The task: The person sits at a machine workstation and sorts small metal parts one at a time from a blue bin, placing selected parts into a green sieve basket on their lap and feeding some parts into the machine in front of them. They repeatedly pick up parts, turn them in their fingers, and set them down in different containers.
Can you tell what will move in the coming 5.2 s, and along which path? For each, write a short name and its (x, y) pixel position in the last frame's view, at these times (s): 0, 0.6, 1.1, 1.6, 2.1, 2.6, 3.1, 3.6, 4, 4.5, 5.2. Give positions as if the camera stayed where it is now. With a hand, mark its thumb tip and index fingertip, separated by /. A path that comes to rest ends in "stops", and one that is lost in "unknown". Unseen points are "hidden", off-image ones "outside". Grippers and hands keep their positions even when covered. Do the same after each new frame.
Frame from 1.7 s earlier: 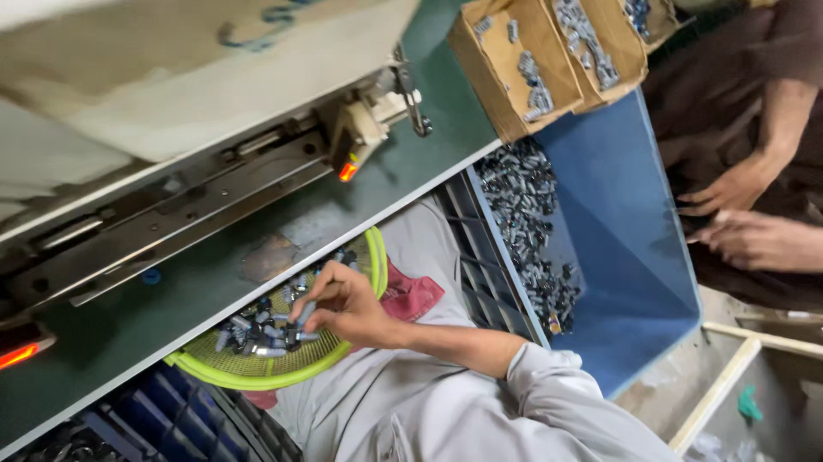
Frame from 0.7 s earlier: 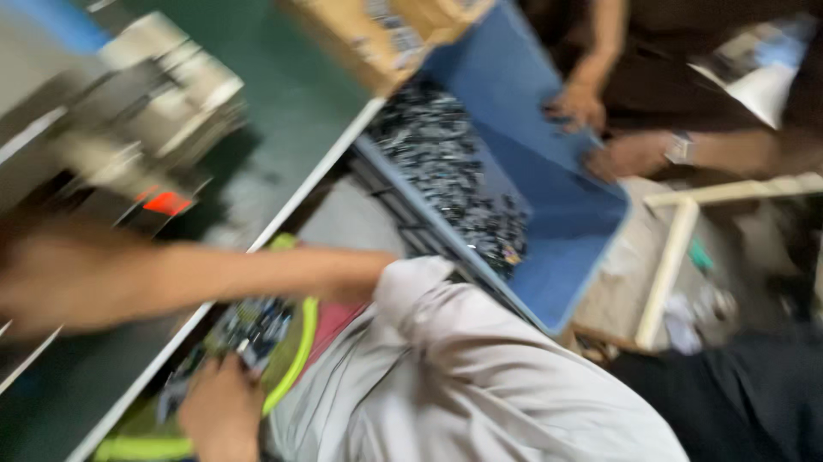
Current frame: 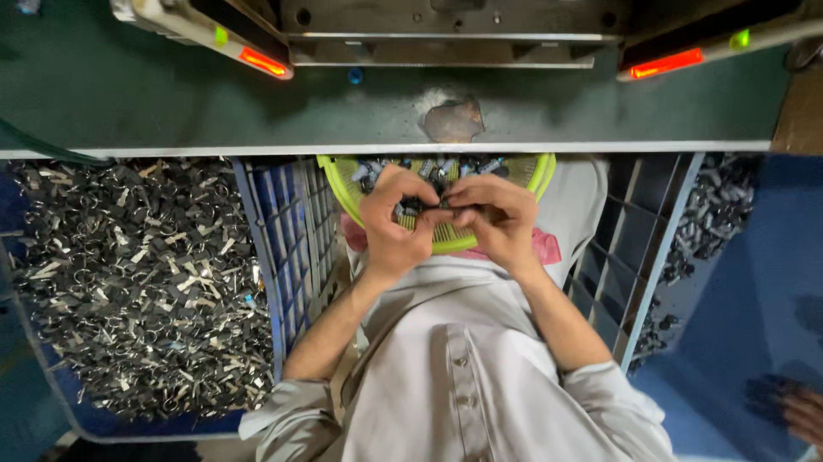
small gray part with blue end: (440, 205) (475, 192) hidden hidden hidden hidden hidden hidden hidden hidden hidden
small gray part with blue end: hidden hidden hidden hidden (466, 219) (485, 210) (497, 209) (503, 163) outside outside outside
small gray part with blue end: hidden hidden hidden hidden hidden hidden hidden hidden hidden (444, 190) (469, 196)
left hand: (451, 210)/(432, 198) (431, 245)/(439, 231) (336, 274)/(338, 262) (462, 183)/(443, 184) (460, 207)/(455, 202) (486, 220)/(474, 189) (492, 228)/(477, 208) (419, 219)/(421, 206) (425, 211)/(429, 209) (436, 210)/(418, 189) (424, 259)/(438, 235)
right hand: (460, 214)/(465, 200) (478, 190)/(488, 190) unknown

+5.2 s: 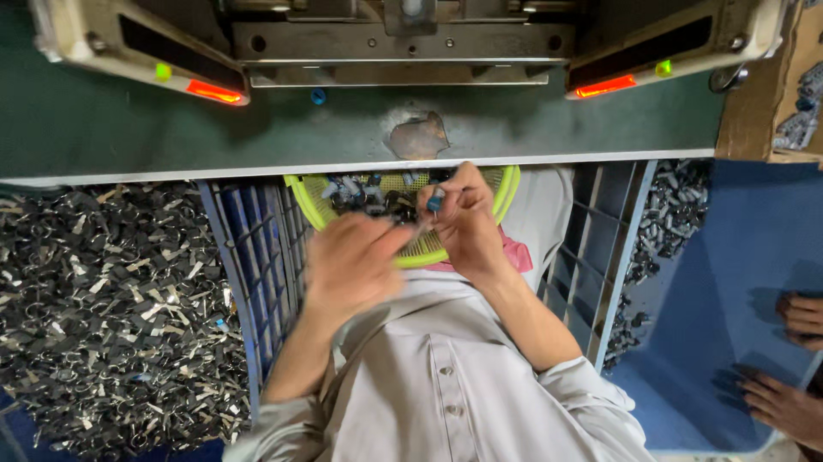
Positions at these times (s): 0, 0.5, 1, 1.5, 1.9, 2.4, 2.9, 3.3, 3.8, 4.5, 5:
small gray part with blue end: hidden hidden hidden (451, 216) (456, 213) (470, 204) (459, 101) outside (423, 2) (423, 2) hidden
small gray part with blue end: hidden hidden hidden hidden hidden hidden hidden hidden (428, 216) (443, 206) hidden
left hand: (391, 265)/(403, 241) (444, 216)/(429, 200) (436, 189)/(431, 185) (437, 228)/(439, 217) (441, 226)/(434, 206) (440, 234)/(435, 224) (394, 216)/(399, 212) (397, 214)/(397, 204) (416, 219)/(409, 201) (425, 227)/(423, 215) (428, 238)/(420, 222)

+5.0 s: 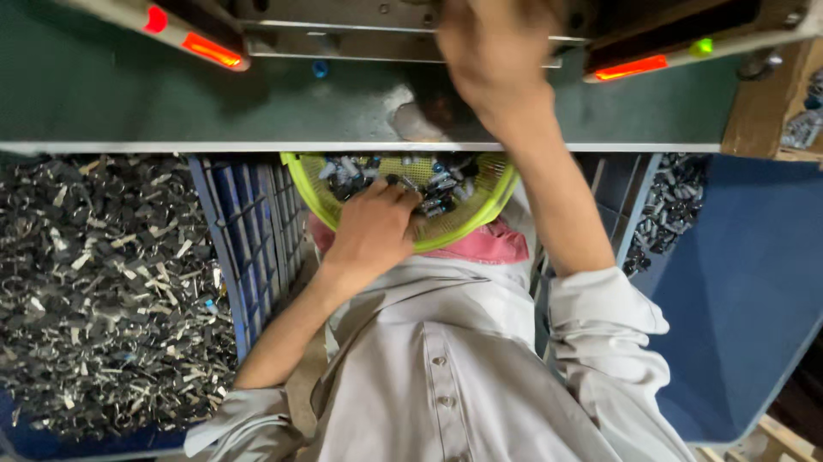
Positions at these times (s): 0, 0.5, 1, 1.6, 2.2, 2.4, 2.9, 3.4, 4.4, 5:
small gray part with blue end: hidden hidden (455, 212) (453, 198) (475, 198) (478, 190) (469, 202) hidden hidden hidden
left hand: (426, 223)/(418, 206) (465, 173)/(464, 171) (442, 228)/(455, 203) (436, 204)/(433, 196) (418, 236)/(412, 229) (378, 195)/(380, 187) (424, 210)/(434, 186) (392, 222)/(391, 208) (370, 272)/(378, 267) (427, 194)/(431, 181)

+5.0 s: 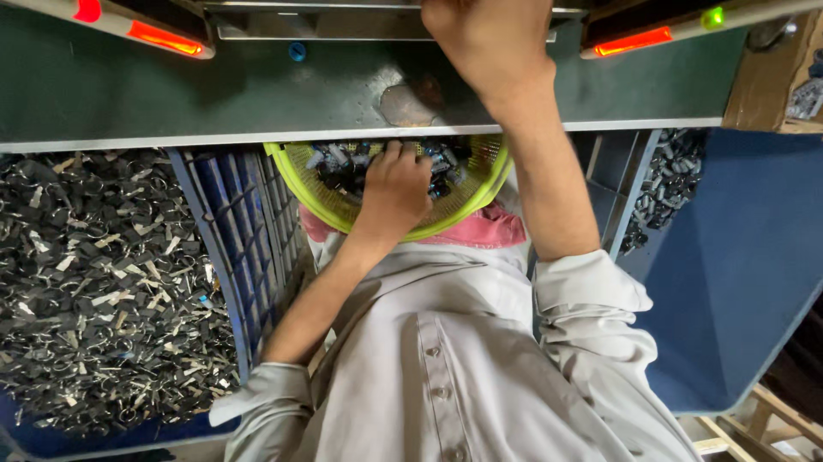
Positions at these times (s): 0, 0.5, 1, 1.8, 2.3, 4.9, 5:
small gray part with blue end: hidden (391, 191) (412, 180) (442, 169) outside hidden hidden
left hand: (419, 178)/(423, 165) (413, 194)/(415, 184) (395, 190)/(394, 189) (364, 196)/(361, 184) (323, 202)/(360, 193) (434, 202)/(441, 181) (430, 195)/(438, 173)

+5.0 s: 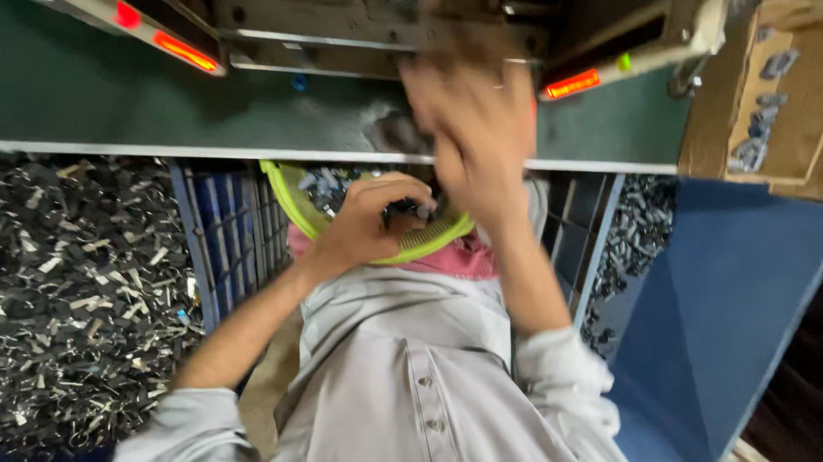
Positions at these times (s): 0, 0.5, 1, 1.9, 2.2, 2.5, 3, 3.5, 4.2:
small gray part with blue end: (422, 210) (439, 201) (455, 198) outside outside outside outside outside hidden
small gray part with blue end: hidden hidden hidden hidden hidden (379, 206) (416, 190) (406, 191) outside
left hand: (415, 221)/(423, 200) (426, 214)/(417, 200) (427, 224)/(423, 217) (369, 224)/(374, 230) (367, 215)/(370, 221) (376, 218)/(363, 202) (363, 245)/(357, 234) (363, 288)/(364, 278) outside
right hand: (444, 125)/(429, 105) (457, 191)/(456, 191) (451, 202)/(475, 193) outside (428, 138)/(410, 118) (404, 218)/(397, 208) (414, 192)/(434, 182) (408, 195)/(434, 183) (438, 40)/outside

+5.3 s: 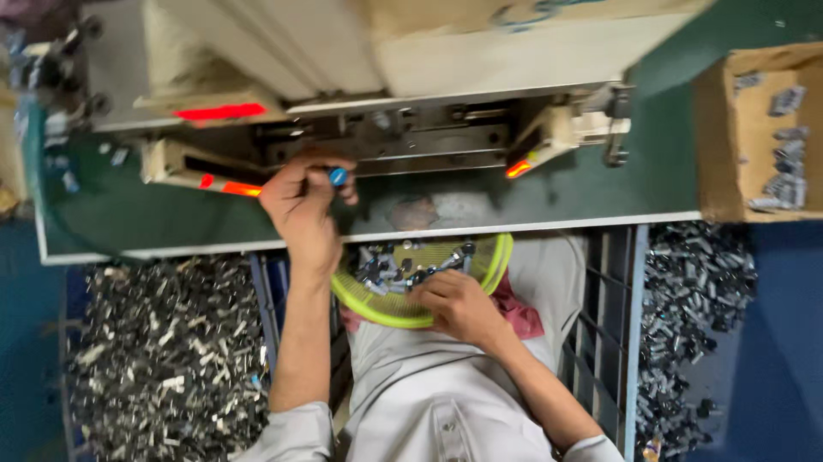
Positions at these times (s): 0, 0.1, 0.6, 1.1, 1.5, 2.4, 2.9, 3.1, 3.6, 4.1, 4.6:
small gray part with blue end: (338, 176) (337, 177) (341, 175) (334, 196) (326, 218) hidden hidden hidden hidden hidden hidden
small gray part with blue end: hidden hidden hidden hidden hidden hidden hidden hidden (440, 271) (455, 263) (458, 221)
left hand: (325, 155)/(346, 160) (327, 155)/(348, 161) (343, 166)/(335, 169) (354, 163)/(348, 174) (327, 233)/(309, 236) (291, 234)/(292, 229) (310, 274)/(319, 275) (317, 277)/(325, 276) (410, 273)/(406, 264) (431, 268)/(428, 258) (380, 269)/(383, 259)
right hand: (431, 318)/(413, 298) (431, 316)/(412, 297) (427, 320)/(405, 302) (428, 317)/(406, 302) (431, 318)/(409, 302) (457, 293)/(449, 278) (395, 275)/(381, 248) (383, 273)/(373, 260) (459, 272)/(464, 263) (465, 267)/(482, 260) (451, 235)/(471, 206)

